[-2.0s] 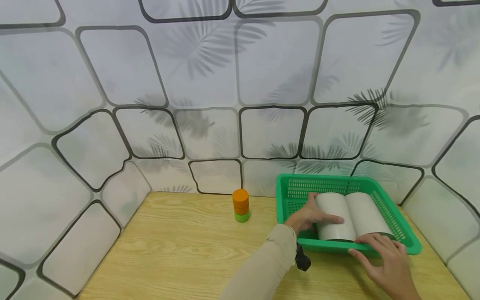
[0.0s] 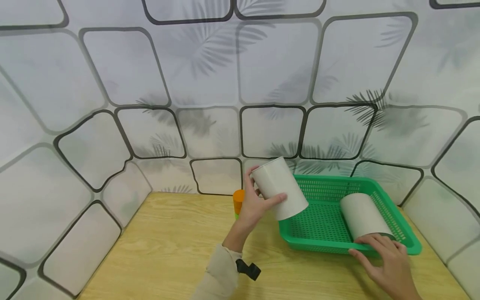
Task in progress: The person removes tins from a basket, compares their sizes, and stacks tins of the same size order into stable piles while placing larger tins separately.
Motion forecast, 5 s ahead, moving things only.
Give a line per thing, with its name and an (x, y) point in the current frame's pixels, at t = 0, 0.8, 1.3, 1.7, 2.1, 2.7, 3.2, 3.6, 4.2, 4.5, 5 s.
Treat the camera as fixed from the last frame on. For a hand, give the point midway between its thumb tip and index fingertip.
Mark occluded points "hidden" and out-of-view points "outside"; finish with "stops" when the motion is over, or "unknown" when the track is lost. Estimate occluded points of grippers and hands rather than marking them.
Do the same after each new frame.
white cylindrical tin: (280, 188) (238, 183) (211, 184) (203, 184) (199, 188) (208, 200) stops
left hand: (270, 179) (231, 179) (209, 183) (204, 185) (200, 189) (209, 199) (207, 199) (207, 199) (203, 194) (205, 192) (225, 192)

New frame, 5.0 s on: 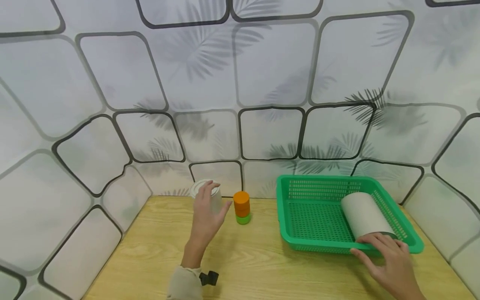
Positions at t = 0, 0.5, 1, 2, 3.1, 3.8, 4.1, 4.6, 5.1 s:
left hand: (225, 193) (263, 202) (301, 202) (345, 197) (353, 197) (357, 203) stops

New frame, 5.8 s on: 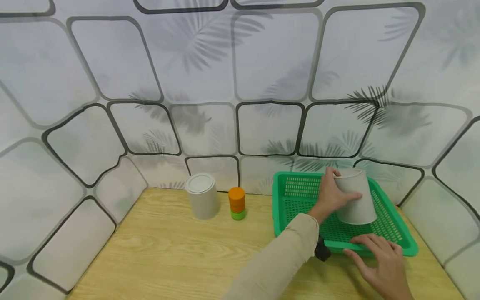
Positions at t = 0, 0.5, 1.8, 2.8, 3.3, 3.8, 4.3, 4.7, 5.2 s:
white cylindrical tin: (355, 196) (345, 196) (312, 193) (245, 200) (218, 207) (199, 218) (190, 228) stops
left hand: (349, 185) (344, 186) (310, 187) (245, 196) (217, 206) (200, 215) (190, 222) stops

